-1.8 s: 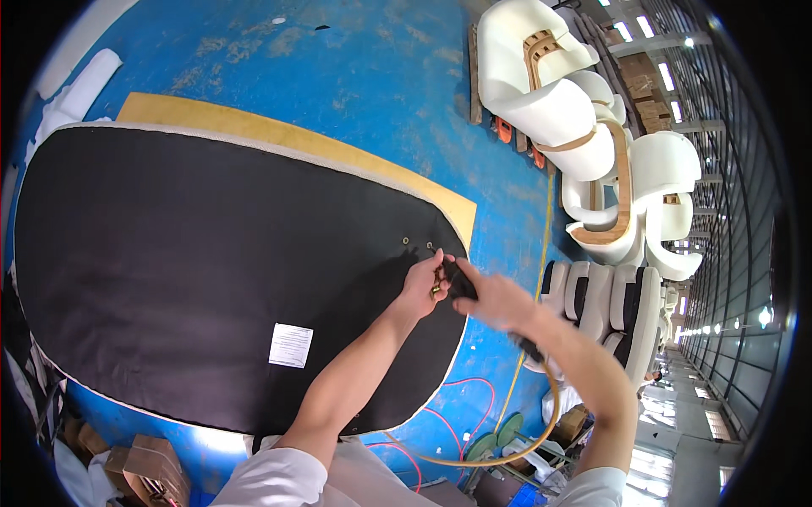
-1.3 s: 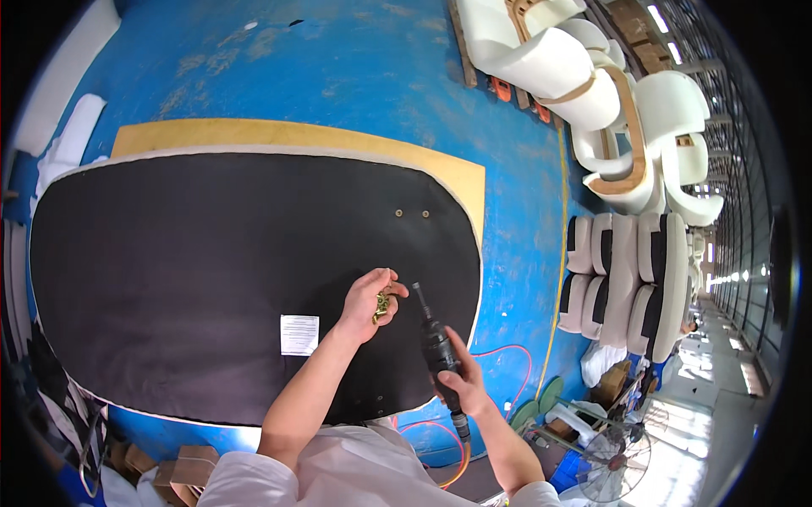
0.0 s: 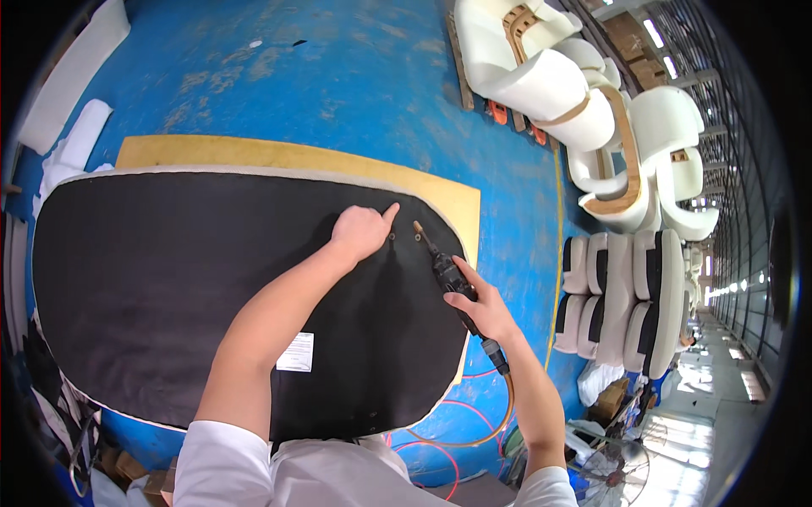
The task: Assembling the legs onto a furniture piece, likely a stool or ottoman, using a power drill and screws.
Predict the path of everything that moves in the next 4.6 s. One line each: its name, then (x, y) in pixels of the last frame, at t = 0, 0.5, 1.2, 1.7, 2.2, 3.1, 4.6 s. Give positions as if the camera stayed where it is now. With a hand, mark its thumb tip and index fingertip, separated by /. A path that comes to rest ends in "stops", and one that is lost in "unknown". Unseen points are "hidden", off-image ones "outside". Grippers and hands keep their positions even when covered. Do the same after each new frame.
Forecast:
black pneumatic drill: (454, 281) (441, 251) (448, 223) (449, 222) (428, 229) (402, 379) (462, 283)
orange air hose: (497, 428) (519, 398) (557, 356) (525, 344) (515, 337) hidden (488, 433)
brass insert nut: (417, 227) (396, 212) hidden hidden hidden (396, 205) (396, 205)
left hand: (374, 230)/(392, 208) (375, 234)/(392, 214) (390, 212)/(396, 209) (394, 216)/(395, 215) (393, 218)/(394, 212) (335, 287)/(346, 295) (395, 232)/(410, 207)
right hand: (448, 302)/(457, 265) (434, 266)/(439, 226) (416, 219)/(415, 218) (404, 225)/(420, 235) (404, 238)/(413, 229) (402, 397)/(402, 351) (453, 299)/(466, 263)

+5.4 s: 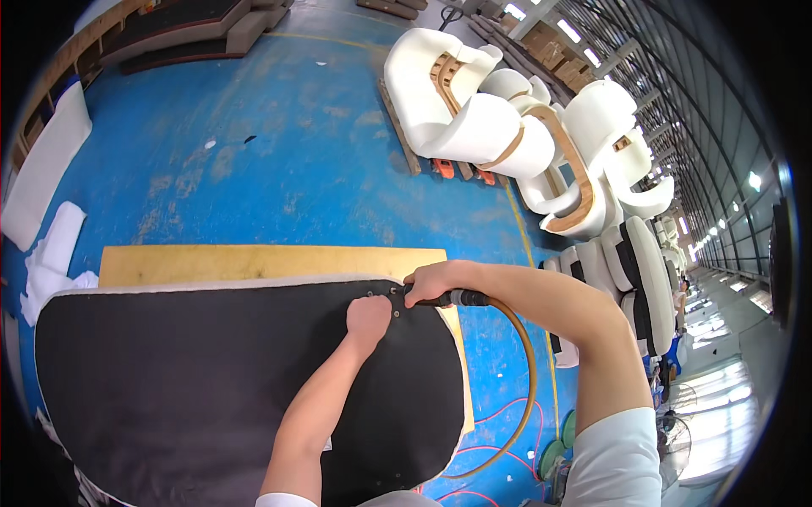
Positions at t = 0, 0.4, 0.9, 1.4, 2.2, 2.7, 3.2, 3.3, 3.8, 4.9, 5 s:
black pneumatic drill: (434, 298) (433, 291) (428, 285) (431, 335) outside outside hidden hidden outside outside outside
orange air hose: (532, 387) (525, 376) (522, 369) hidden hidden hidden hidden hidden hidden hidden hidden
handful of brass insert nuts: hidden hidden hidden hidden outside outside hidden hidden (117, 505) hidden hidden
left hand: (384, 307)/(378, 303) (391, 292)/(389, 293) (387, 289)/(387, 286) (346, 250)/(347, 248) (353, 496)/outside outside outside outside (113, 495)/(118, 490) (126, 487)/(138, 481) (128, 488)/(138, 480)
right hand: (410, 307)/(413, 299) (405, 301)/(410, 296) (403, 299)/(414, 300) (429, 359)/(430, 317) outside outside unknown

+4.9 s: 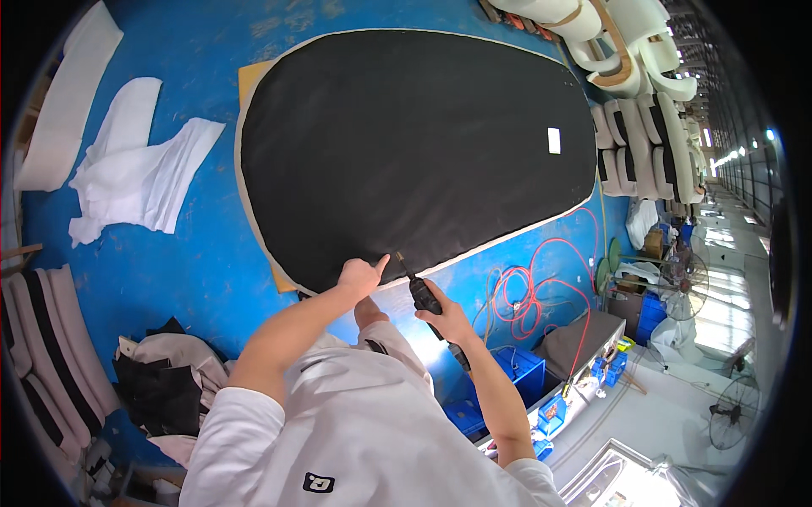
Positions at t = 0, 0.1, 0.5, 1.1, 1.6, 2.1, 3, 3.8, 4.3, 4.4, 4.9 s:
black pneumatic drill: (426, 302) (424, 301) (425, 298) (421, 290) (422, 275) (421, 273) (434, 325) (447, 326) (440, 321) (435, 320) (420, 307)
orange air hose: hidden hidden hidden hidden (505, 354) (513, 346) hidden hidden hidden hidden (471, 370)
brass insert nut: (400, 256) (398, 254) (396, 255) (391, 257) (392, 254) (391, 255) (407, 277) (413, 283) (405, 277) (401, 275) (384, 264)
left hand: (364, 278)/(385, 255) (366, 277)/(387, 253) (367, 275)/(385, 252) (368, 279)/(384, 257) (383, 280)/(383, 268) (398, 257)/(408, 272) (372, 283)/(374, 257) (376, 282)/(392, 250) (343, 290)/(361, 254) (344, 290)/(362, 254) (351, 290)/(368, 256)
right hand: (417, 314)/(427, 279) (416, 314)/(427, 279) (415, 311)/(425, 275) (416, 309)/(419, 271) (410, 285)/(411, 261) (407, 282)/(410, 265) (432, 343)/(436, 306) (444, 345)/(446, 308) (438, 340)/(438, 303) (435, 338)/(434, 301) (417, 324)/(419, 287)

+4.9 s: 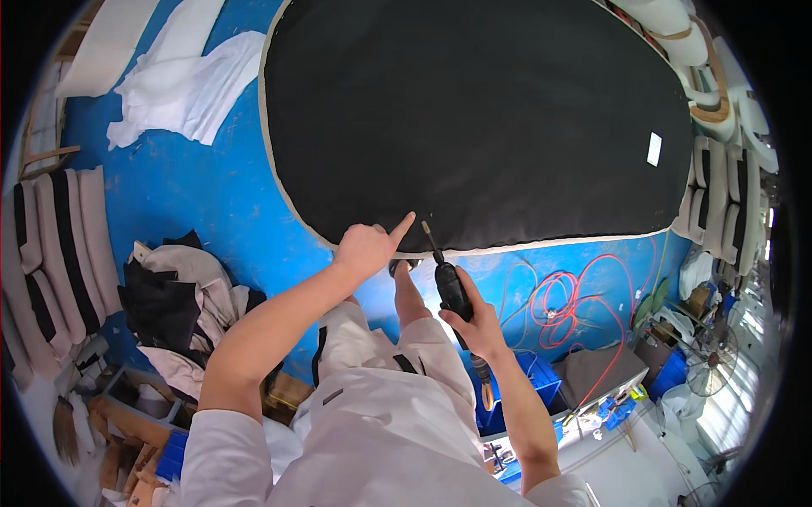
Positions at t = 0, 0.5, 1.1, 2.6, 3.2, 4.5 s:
black pneumatic drill: (453, 294) (438, 256) (446, 256) (471, 334) (481, 290) (463, 242)
orange air hose: (487, 393) (527, 404) (523, 401) hidden (519, 407) (544, 377)
brass insert nut: (425, 227) (417, 217) (412, 213) stops
brass insert nut: hidden hidden hidden (440, 276) (454, 227) hidden
left hand: (376, 248)/(408, 213) (392, 253)/(404, 225) (427, 215)/(439, 229) (450, 272)/(452, 279) (414, 245)/(434, 208) (453, 211)/(444, 226)
right hand: (443, 315)/(459, 269) (432, 280)/(447, 235) (427, 281)/(448, 239) (463, 357)/(473, 313) (469, 308)/(487, 266) (453, 267)/(467, 237)

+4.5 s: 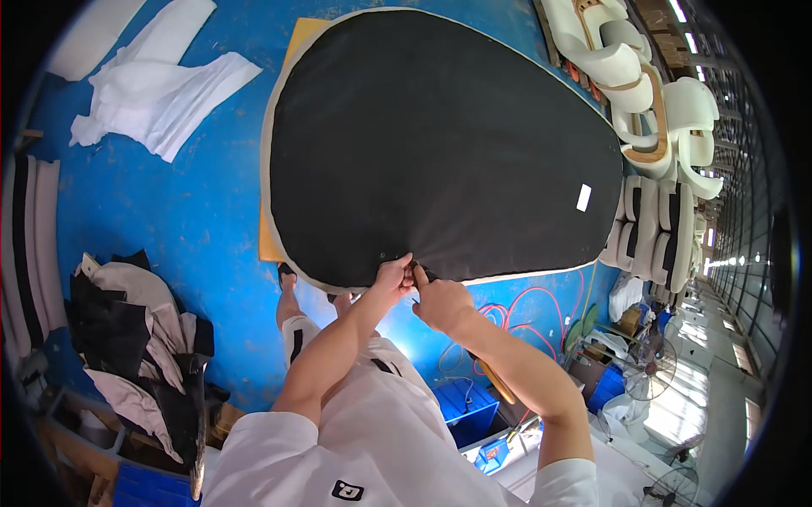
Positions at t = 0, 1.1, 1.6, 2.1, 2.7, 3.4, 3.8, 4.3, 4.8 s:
black pneumatic drill: (425, 279) (421, 345) (404, 349) (405, 350) (412, 347) (396, 311) (396, 302) (409, 332) (409, 356)
orange air hose: (497, 384) hidden hidden hidden (438, 441) (469, 415) (467, 396) (485, 374) (435, 450)
brass insert nut: hidden hidden (373, 281) (375, 289) (396, 291) (380, 280) stops
left hand: (412, 252)/(405, 265) (378, 271)/(386, 275) (371, 269)/(373, 281) (379, 276)/(379, 289) (344, 299)/(370, 276) (348, 298)/(373, 279) (362, 294)/(372, 283) (390, 289)/(395, 302) (385, 289)/(387, 290)
right hand: (418, 299)/(428, 275) (425, 368)/(424, 323) (404, 370)/(406, 327) (401, 371)/(407, 329) (406, 363)/(416, 329) (392, 333)/(402, 296) (387, 316)/(398, 287) (402, 357)/(416, 314) (400, 375)/(417, 337)

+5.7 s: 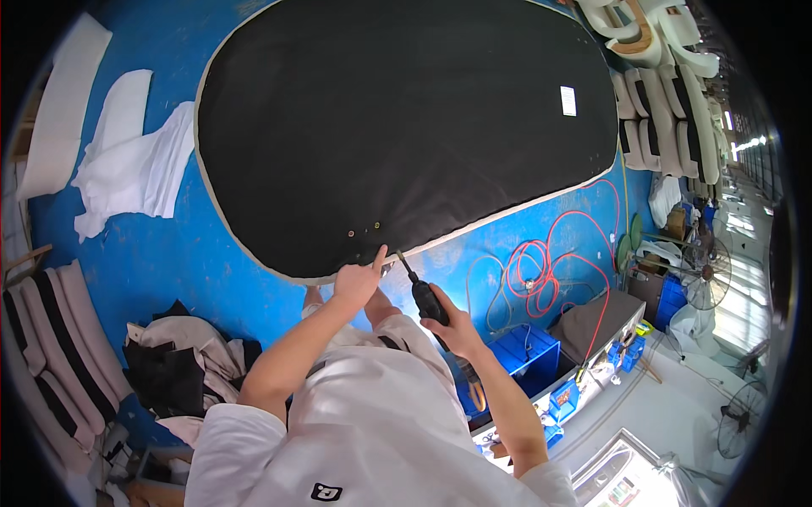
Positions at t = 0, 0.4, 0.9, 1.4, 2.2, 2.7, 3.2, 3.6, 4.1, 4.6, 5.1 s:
black pneumatic drill: (430, 305) (421, 288) (411, 282) (426, 283) (404, 276) (407, 294) (368, 332) (325, 287) (238, 218) (204, 213) (225, 194)
orange air hose: (477, 395) (488, 388) (504, 377) (510, 371) (496, 363) (484, 400) (453, 404) (439, 372) (324, 368) (245, 358) hidden
handful of brass insert nuts: hidden hidden hidden hidden hidden hidden (278, 280) (257, 219) hidden hidden hidden
brass insert nut: (400, 255) (389, 250) (386, 251) stops
brass insert nut: hidden hidden hidden hidden hidden hidden hidden (270, 193) (252, 136) (260, 126) (268, 116)
left hand: (369, 279)/(382, 246) (367, 274)/(385, 249) (372, 276)/(388, 252) (373, 276)/(390, 252) (372, 278)/(385, 252) (387, 253)/(398, 271) (288, 254)/(296, 263) (267, 186)/(279, 201) (258, 127)/(249, 139) (239, 145)/(245, 153) (266, 43)/(300, 38)
right hand: (423, 323)/(432, 284) (416, 308)/(420, 270) (409, 301)/(413, 260) (419, 301)/(423, 262) (399, 289)/(403, 253) (402, 319)/(410, 277) (360, 357)/(371, 311) (319, 315)/(328, 257) (219, 236)/(257, 196) (184, 235)/(226, 209) (203, 198)/(250, 179)

